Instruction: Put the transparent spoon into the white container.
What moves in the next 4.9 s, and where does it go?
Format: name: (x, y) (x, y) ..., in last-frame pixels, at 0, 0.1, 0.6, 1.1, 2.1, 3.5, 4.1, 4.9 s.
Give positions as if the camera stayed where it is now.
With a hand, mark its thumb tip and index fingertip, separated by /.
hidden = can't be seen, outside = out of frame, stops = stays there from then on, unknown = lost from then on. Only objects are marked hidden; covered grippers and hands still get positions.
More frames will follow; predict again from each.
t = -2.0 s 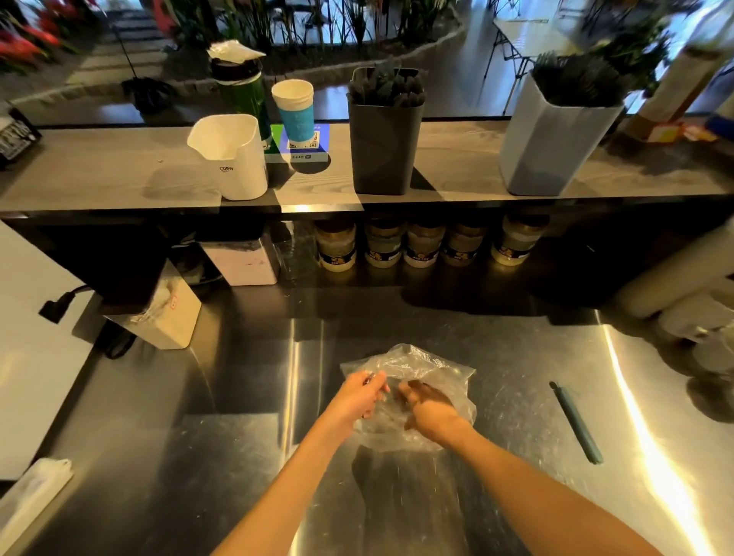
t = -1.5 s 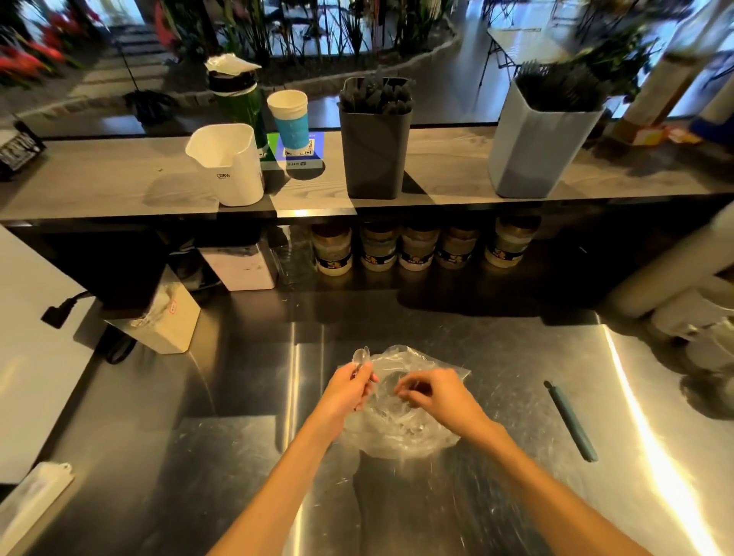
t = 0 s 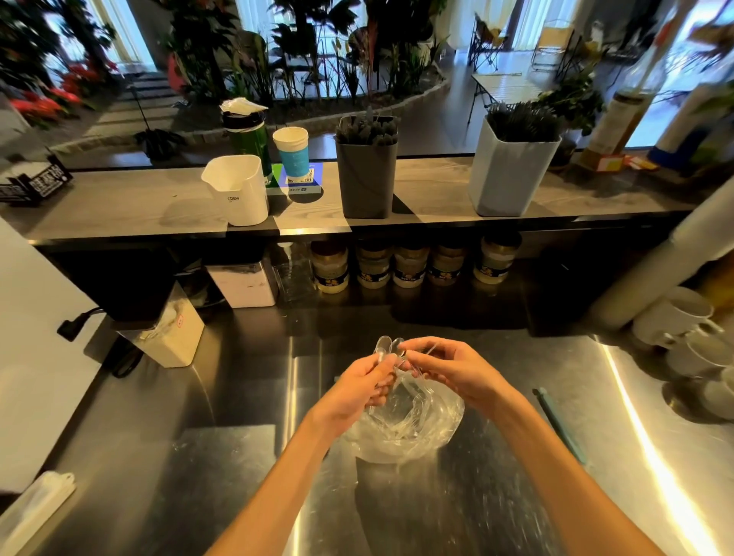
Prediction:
bunch of transparent plastic spoons: (388, 353) (385, 349) (355, 336) (345, 333) (290, 237) hidden hidden hidden
left hand: (396, 357)/(405, 370) (386, 359)/(396, 370) (372, 334)/(387, 345) (352, 322)/(374, 334) (294, 275)/(312, 251) (314, 301)/(315, 292) (396, 403)/(397, 404) (420, 374)/(425, 376)
right hand: (410, 356)/(401, 349) (416, 349)/(410, 340) (410, 344)/(402, 340) (393, 350)/(392, 346) (263, 242)/(265, 235) (361, 321)/(361, 324) (420, 430)/(408, 410) (426, 381)/(422, 375)

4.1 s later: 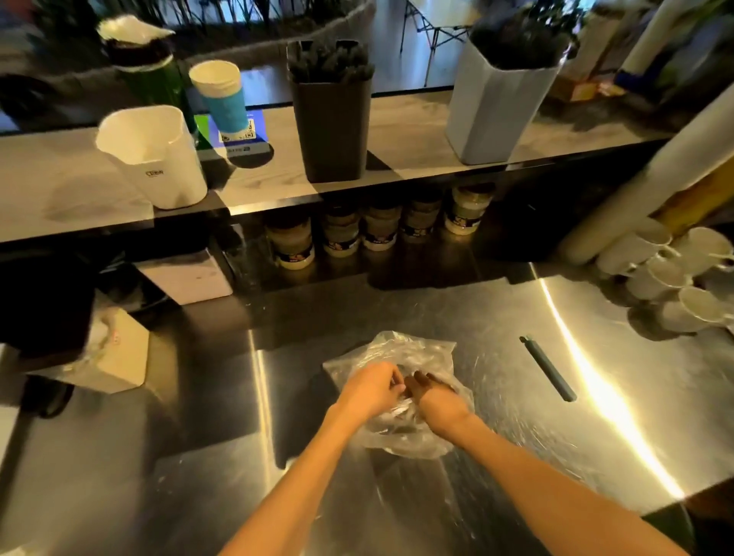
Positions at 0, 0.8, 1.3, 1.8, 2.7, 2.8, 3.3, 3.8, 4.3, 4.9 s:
bunch of transparent plastic spoons: hidden (443, 347) (435, 353) (452, 345) (388, 349) (387, 349) (438, 379) (438, 370) (424, 358) (428, 370)
left hand: (401, 385)/(401, 385) (433, 358)/(436, 357) (424, 373)/(428, 380) (434, 378)/(446, 392) (389, 347)/(414, 360) (388, 349)/(411, 359) (429, 350)/(455, 389) (428, 351)/(449, 393) (415, 335)/(432, 379) (417, 342)/(441, 363)
right hand: (423, 402)/(405, 383) (440, 365)/(434, 358) (448, 365)/(439, 360) (460, 343)/(439, 353) (460, 345)/(444, 350) (461, 344)/(443, 359) (457, 392)/(466, 380) (460, 365)/(461, 365) (458, 353)/(455, 350) (441, 353)/(433, 346)

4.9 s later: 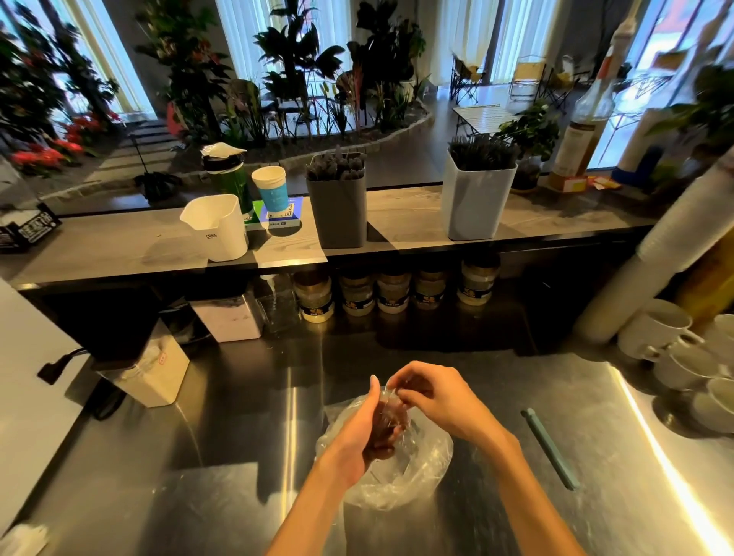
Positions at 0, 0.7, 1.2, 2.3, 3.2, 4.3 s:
bunch of transparent plastic spoons: (388, 409) (351, 417) (341, 416) (343, 385) (200, 191) hidden
clear plastic bag: (391, 461) (391, 461) (391, 461) (391, 461) (391, 461) (390, 477)
left hand: (380, 381)/(407, 409) (354, 401)/(358, 438) (340, 402)/(349, 434) (352, 390)/(362, 408) (195, 199)/(200, 191) (366, 468)/(370, 469)
right hand: (398, 393)/(391, 385) (389, 476)/(380, 450) (385, 488)/(386, 482) (363, 387)/(367, 372) (198, 179)/(200, 172) (394, 476)/(387, 479)

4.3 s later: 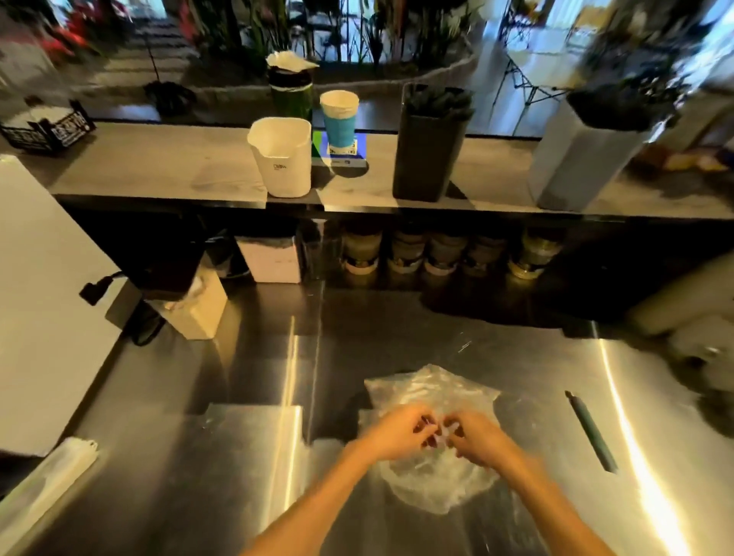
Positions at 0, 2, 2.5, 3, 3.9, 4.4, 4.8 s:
bunch of transparent plastic spoons: hidden hidden (435, 377) (453, 381) (474, 374) (504, 346) (474, 344)
clear plastic bag: (434, 438) (423, 399) (427, 395) (433, 414) stops
left hand: (428, 433)/(429, 434) (420, 403)/(421, 407) (421, 358)/(427, 366) (449, 377)/(449, 373) (410, 371)/(415, 360) (439, 387)/(437, 389) (433, 374)/(443, 373)
right hand: (450, 442)/(442, 443) (449, 398)/(436, 388) (443, 396)/(439, 394) (466, 390)/(465, 390) (482, 379)/(478, 375) (510, 352)/(500, 341) (512, 346)/(508, 333)

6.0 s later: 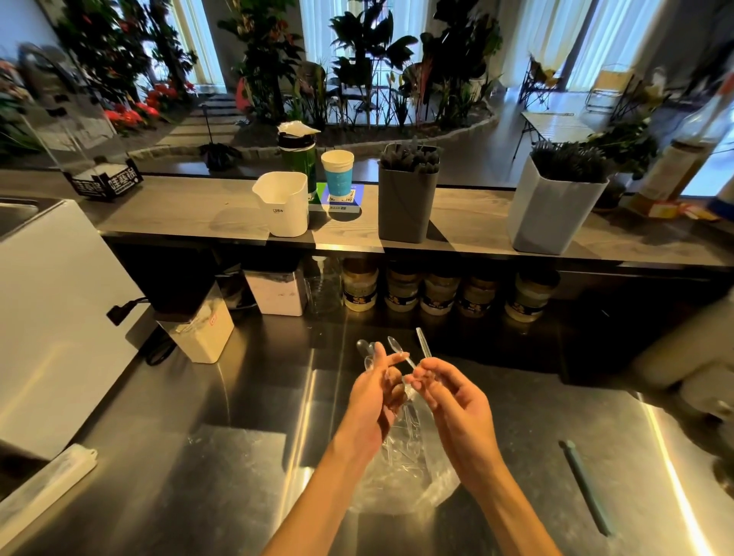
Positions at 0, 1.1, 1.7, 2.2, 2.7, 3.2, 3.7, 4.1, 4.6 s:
bunch of transparent plastic spoons: (376, 358) (366, 355) (333, 340) (304, 248) (284, 157) hidden hidden hidden hidden
left hand: (384, 348)/(409, 363) (393, 371)/(401, 379) (352, 369)/(366, 340) (322, 267)/(320, 250) (285, 172)/(286, 163) (279, 192)/(279, 181) (290, 218)/(289, 203) (386, 441)/(394, 440) (383, 457)/(389, 419)
right hand: (426, 382)/(418, 365) (383, 361)/(370, 338) (332, 328)/(327, 316) (305, 236)/(304, 228) (286, 154)/(287, 143) (279, 188)/(280, 176) (322, 212)/(324, 206) (405, 444)/(406, 440) (422, 462)/(414, 448)

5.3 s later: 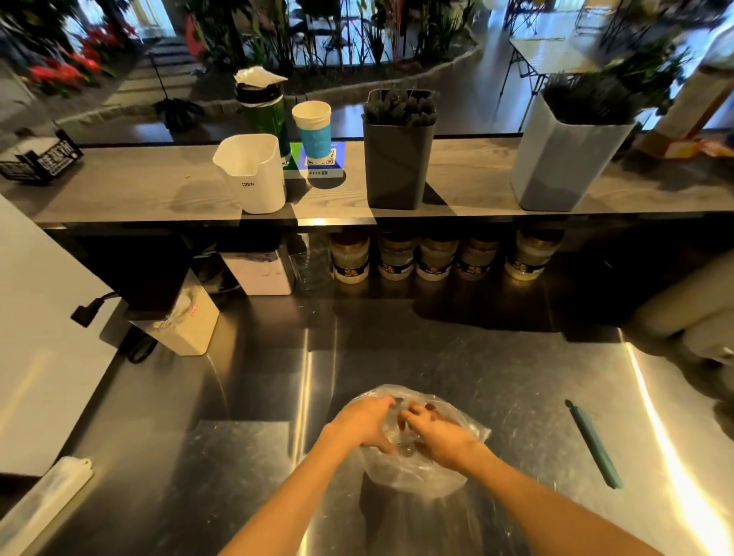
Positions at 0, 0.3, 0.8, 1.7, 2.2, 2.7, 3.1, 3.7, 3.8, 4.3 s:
bunch of transparent plastic spoons: hidden hidden (413, 396) (409, 376) (397, 381) (408, 369) (408, 372) (401, 361) (397, 359) (348, 329)
left hand: (393, 445)/(397, 393) (397, 447)/(393, 399) (418, 421)/(416, 399) (399, 398)/(398, 384) (373, 354)/(373, 363) (398, 360)/(411, 379) (402, 375)/(410, 392) (391, 365)/(412, 365) (390, 362)/(413, 364) (342, 306)/(371, 326)
right hand: (420, 444)/(402, 417) (423, 425)/(408, 405) (427, 409)/(418, 397) (440, 383)/(435, 373) (436, 384)/(427, 376) (428, 380)/(434, 370) (438, 358)/(441, 356) (415, 350)/(411, 348) (408, 346)/(403, 343) (348, 308)/(340, 294)

